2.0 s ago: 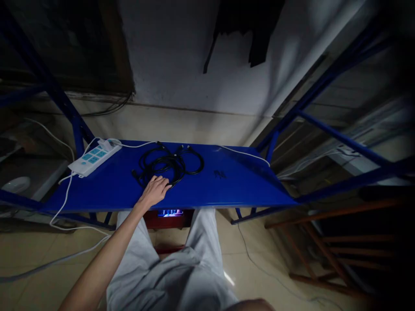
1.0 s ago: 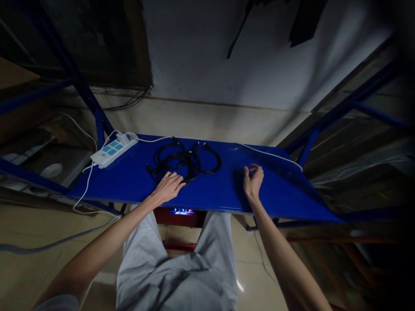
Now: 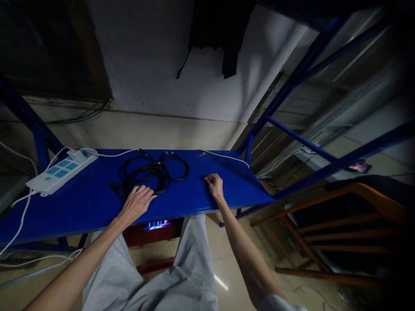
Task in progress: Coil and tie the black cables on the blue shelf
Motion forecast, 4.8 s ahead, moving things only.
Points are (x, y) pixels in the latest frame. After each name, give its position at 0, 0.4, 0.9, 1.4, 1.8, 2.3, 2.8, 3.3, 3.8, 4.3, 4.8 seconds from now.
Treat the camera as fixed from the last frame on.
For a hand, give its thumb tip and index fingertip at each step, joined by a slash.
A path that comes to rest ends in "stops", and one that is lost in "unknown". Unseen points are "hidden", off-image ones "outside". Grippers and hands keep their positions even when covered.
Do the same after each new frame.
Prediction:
black twist tie: (206, 178) (214, 175) (220, 172) (177, 185) (170, 187) (163, 188) (157, 186) (157, 189) (156, 193) stops
left hand: (154, 195)/(152, 197) (154, 195)/(152, 197) (152, 195)/(151, 196) (153, 194)/(151, 196) (152, 193)/(150, 195) (154, 197)/(151, 199) (151, 194)/(149, 194) (146, 191)/(146, 192) (144, 192)/(146, 194) (153, 199)/(157, 197) (158, 198)/(158, 194)
right hand: (205, 177)/(206, 179) (213, 173)/(214, 175) (225, 166)/(226, 172) (178, 181)/(177, 184) (171, 181)/(171, 185) (165, 182)/(166, 186) (156, 184)/(163, 189) (161, 198)/(153, 186) (157, 193)/(162, 190) (159, 198)/(160, 197) (155, 194)/(156, 197)

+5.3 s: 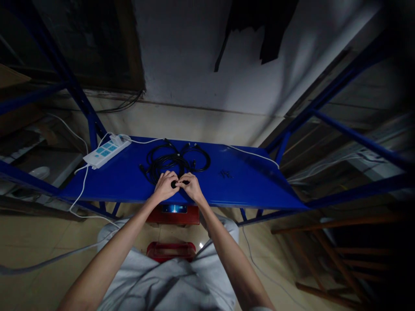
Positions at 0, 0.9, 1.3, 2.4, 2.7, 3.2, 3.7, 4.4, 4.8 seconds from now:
right hand: (174, 183)/(177, 184) (177, 182)/(178, 183) (177, 182)/(179, 183) (178, 181)/(178, 181) (177, 182)/(178, 182) (177, 180)/(178, 182) (176, 182)/(180, 183) (177, 182)/(179, 184) (183, 178)/(183, 177)

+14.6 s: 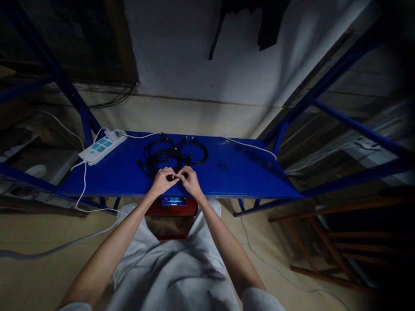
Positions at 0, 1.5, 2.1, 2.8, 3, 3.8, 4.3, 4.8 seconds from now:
left hand: (178, 178)/(176, 179) (177, 175)/(176, 178) (177, 173)/(177, 176) (173, 175)/(170, 173) (175, 177)/(170, 176) (176, 178)/(177, 176) (169, 177)/(167, 179) (172, 177)/(175, 175)
right hand: (177, 173)/(178, 176) (181, 174)/(178, 176) (189, 166)/(188, 169) (198, 165)/(195, 166) (195, 165)/(192, 165) (190, 166)/(187, 170) (199, 141)/(195, 151) (193, 152)/(192, 140)

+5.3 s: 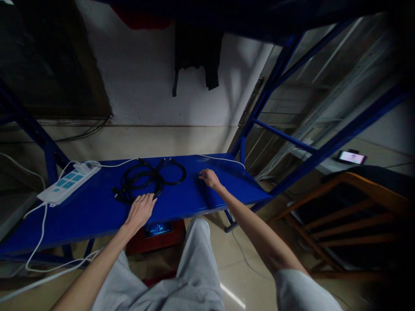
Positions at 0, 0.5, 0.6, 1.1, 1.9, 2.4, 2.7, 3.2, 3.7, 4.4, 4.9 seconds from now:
black twist tie: hidden hidden (198, 175) (196, 170) (171, 175) (155, 181) (154, 190) (154, 186) (169, 166) (157, 177) (151, 194)
right hand: (202, 177)/(200, 175) (200, 176)/(199, 176) (199, 174)/(199, 174) (195, 169)/(197, 169) (174, 173)/(169, 173) (156, 181)/(155, 183) (158, 191)/(158, 191) (158, 189)/(156, 189) (169, 163)/(172, 166) (155, 172)/(158, 175) (153, 192)/(155, 196)

